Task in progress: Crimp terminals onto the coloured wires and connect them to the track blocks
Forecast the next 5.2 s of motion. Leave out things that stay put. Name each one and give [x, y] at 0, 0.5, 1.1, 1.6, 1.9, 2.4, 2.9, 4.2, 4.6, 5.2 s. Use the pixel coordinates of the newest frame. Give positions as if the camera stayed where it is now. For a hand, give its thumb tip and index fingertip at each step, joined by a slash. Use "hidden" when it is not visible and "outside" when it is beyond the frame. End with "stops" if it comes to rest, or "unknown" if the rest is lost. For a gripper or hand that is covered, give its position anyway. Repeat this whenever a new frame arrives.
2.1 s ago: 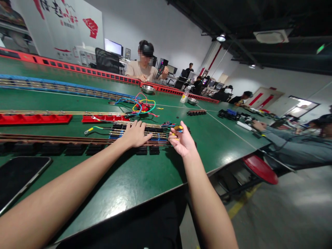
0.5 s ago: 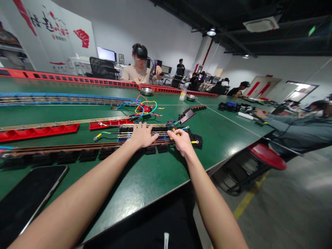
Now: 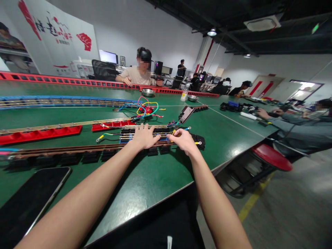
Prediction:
yellow-handled pliers: [174, 132] [176, 135] [176, 137] [179, 136] [177, 136] [178, 136] [176, 136] [185, 133] [187, 128] [182, 129]
black plastic connector block: [186, 114] [183, 112] [186, 114] [184, 113] [180, 111] [183, 112] [188, 116] [193, 126] stops
right hand: [168, 135]/[175, 137] [171, 143]/[178, 140] [173, 139]/[174, 132] [173, 140]/[173, 134] [173, 142]/[172, 136] [174, 138]/[174, 133] [171, 138]/[174, 129] [183, 131]/[180, 129] [187, 127]/[183, 125] [185, 126]/[180, 125]

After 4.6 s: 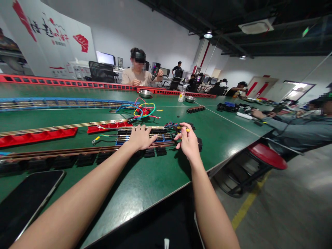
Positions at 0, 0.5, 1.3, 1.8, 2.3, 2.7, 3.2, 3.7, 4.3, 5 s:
yellow-handled pliers: [183, 129] [178, 129] [172, 135] [173, 136] [179, 130] [184, 131] [183, 129] [184, 128] [180, 129] [181, 131]
right hand: [183, 127]/[179, 126] [181, 126]/[176, 125] [167, 141]/[165, 135] [170, 140]/[167, 135] [178, 137]/[174, 133] [182, 135]/[183, 129] [187, 138]/[184, 126] [191, 134]/[185, 126] [180, 134]/[180, 126] [183, 120]/[179, 126]

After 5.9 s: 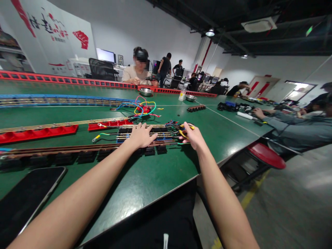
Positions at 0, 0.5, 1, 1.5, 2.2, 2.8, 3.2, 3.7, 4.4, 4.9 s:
yellow-handled pliers: [184, 129] [187, 125] [186, 115] [183, 121] [178, 131] [172, 130] [172, 131] [178, 125] [184, 126] [182, 127]
right hand: [183, 124]/[180, 126] [184, 121]/[181, 123] [182, 112]/[183, 117] unknown

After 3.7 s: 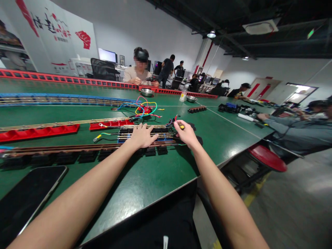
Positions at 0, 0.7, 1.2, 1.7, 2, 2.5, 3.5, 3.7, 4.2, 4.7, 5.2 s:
yellow-handled pliers: [179, 125] [186, 127] [184, 128] [206, 148] [205, 152] [198, 152] [196, 155] [197, 156] [193, 153] [192, 154] [195, 155]
right hand: [174, 124]/[173, 125] [188, 121]/[184, 123] [184, 119]/[180, 122] [211, 142]/[202, 140] [210, 148]/[202, 147] [204, 147]/[195, 147] [196, 161]/[188, 153] [195, 161]/[189, 150] [191, 162]/[191, 155] [188, 164]/[191, 158] [194, 157]/[192, 156]

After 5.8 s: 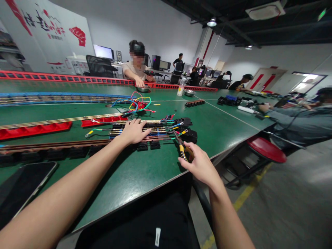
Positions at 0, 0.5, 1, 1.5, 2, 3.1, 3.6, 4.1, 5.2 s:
yellow-handled pliers: [182, 148] [184, 148] [185, 151] [185, 151] [180, 157] [177, 143] [174, 143] [176, 143] [184, 147]
black plastic connector block: [190, 136] [190, 136] [190, 136] [190, 136] [190, 136] [189, 124] [186, 123] [188, 123] [190, 136]
right hand: [181, 158]/[182, 145] [183, 156]/[184, 146] [184, 148]/[180, 154] [189, 141]/[183, 150] [189, 150]/[178, 156] [170, 151]/[179, 152] [167, 156]/[174, 156] [169, 153]/[174, 152] [184, 146]/[183, 152]

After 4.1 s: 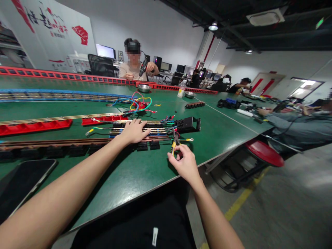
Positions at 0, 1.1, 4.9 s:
yellow-handled pliers: [175, 145] [184, 149] [178, 138]
black plastic connector block: [188, 124] [190, 137] [190, 137]
right hand: [169, 154]/[173, 154] [184, 147]/[182, 153] [176, 146]/[173, 139]

